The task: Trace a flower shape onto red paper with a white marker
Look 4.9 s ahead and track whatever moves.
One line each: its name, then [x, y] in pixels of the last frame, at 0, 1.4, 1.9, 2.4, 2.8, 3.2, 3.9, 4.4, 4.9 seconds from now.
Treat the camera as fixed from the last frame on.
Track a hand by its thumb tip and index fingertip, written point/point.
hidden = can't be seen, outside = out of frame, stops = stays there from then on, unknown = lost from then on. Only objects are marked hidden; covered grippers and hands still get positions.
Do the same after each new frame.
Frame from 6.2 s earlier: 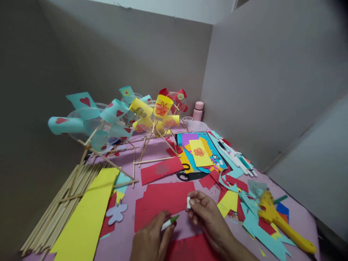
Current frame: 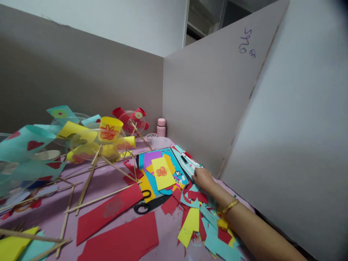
white marker with purple tip: hidden [196, 176] [195, 174] [155, 256] outside outside outside outside outside
right hand: [193, 177]/[194, 173] [202, 182]/[202, 185] [200, 183]/[201, 185] outside outside unknown

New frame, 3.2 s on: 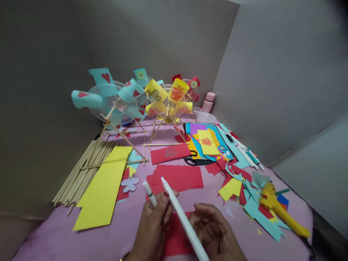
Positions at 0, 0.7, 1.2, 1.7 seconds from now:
white marker with green tip: [152, 197] [168, 204] [185, 256] hidden
small white marker cap: [147, 187] [171, 191] [195, 259] hidden
white marker with purple tip: [184, 220] [229, 223] [224, 238] [212, 234]
left hand: [166, 193]/[171, 211] [182, 200]/[187, 213] [181, 233]/[183, 231] [180, 236]/[186, 227]
right hand: outside/[196, 207] [214, 208]/[214, 208] [193, 221]/[197, 226] [190, 217]/[197, 230]

